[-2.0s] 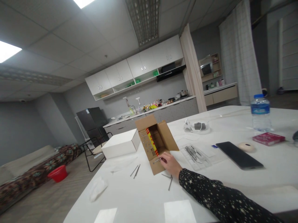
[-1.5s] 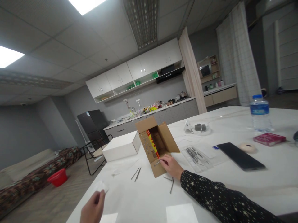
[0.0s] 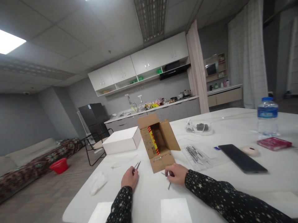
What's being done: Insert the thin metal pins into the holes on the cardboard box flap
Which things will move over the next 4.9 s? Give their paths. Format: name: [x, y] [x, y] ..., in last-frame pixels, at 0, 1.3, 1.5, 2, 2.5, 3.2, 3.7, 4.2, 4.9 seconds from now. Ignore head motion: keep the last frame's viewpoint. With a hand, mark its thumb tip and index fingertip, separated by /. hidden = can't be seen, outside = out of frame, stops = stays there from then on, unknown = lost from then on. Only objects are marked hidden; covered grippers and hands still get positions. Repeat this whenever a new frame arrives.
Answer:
right hand: [171, 178]/[167, 177] [170, 179]/[168, 178] [169, 179]/[167, 177] [170, 175]/[169, 174] [169, 175]/[170, 175] [169, 176]/[170, 176] [169, 175]/[170, 175] [170, 178]/[170, 177] [169, 171]/[170, 171]

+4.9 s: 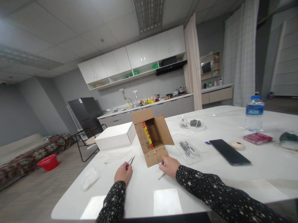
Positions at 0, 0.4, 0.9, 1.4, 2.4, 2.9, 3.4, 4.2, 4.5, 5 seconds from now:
thin metal pin: [160, 164] [161, 162] [162, 156] [162, 156] [162, 155] [158, 152] [157, 152] stops
right hand: [162, 165]/[163, 165] [163, 160]/[164, 161] [165, 156]/[165, 155] [162, 153]/[164, 152] [161, 153]/[163, 152] [159, 153]/[161, 153] [156, 153]/[158, 155] [156, 151]/[159, 157] stops

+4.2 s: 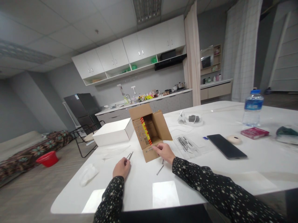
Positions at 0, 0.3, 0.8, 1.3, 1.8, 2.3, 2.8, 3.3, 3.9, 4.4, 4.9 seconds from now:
right hand: [153, 147]/[157, 152] [154, 146]/[157, 153] [153, 147]/[157, 154] [154, 146]/[158, 155] [155, 146]/[158, 155] [155, 147]/[158, 154] [156, 150]/[157, 152] [160, 155]/[159, 155] [162, 155]/[154, 146] [162, 155]/[155, 146] [162, 157]/[160, 157]

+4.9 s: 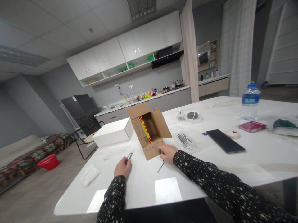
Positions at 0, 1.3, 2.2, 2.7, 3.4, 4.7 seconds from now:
thin metal pin: hidden hidden hidden hidden [162, 162] [156, 160]
right hand: [162, 155]/[160, 154] [162, 157]/[162, 156] [161, 154]/[161, 152] [160, 151]/[160, 149] [161, 154]/[160, 153] [157, 165]/[158, 164]

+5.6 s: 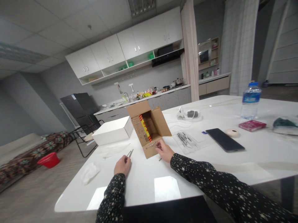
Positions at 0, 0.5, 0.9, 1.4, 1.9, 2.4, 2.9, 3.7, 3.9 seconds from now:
right hand: [157, 149]/[157, 146] [159, 143]/[158, 142] [159, 142]/[157, 141] [158, 142]/[157, 141] stops

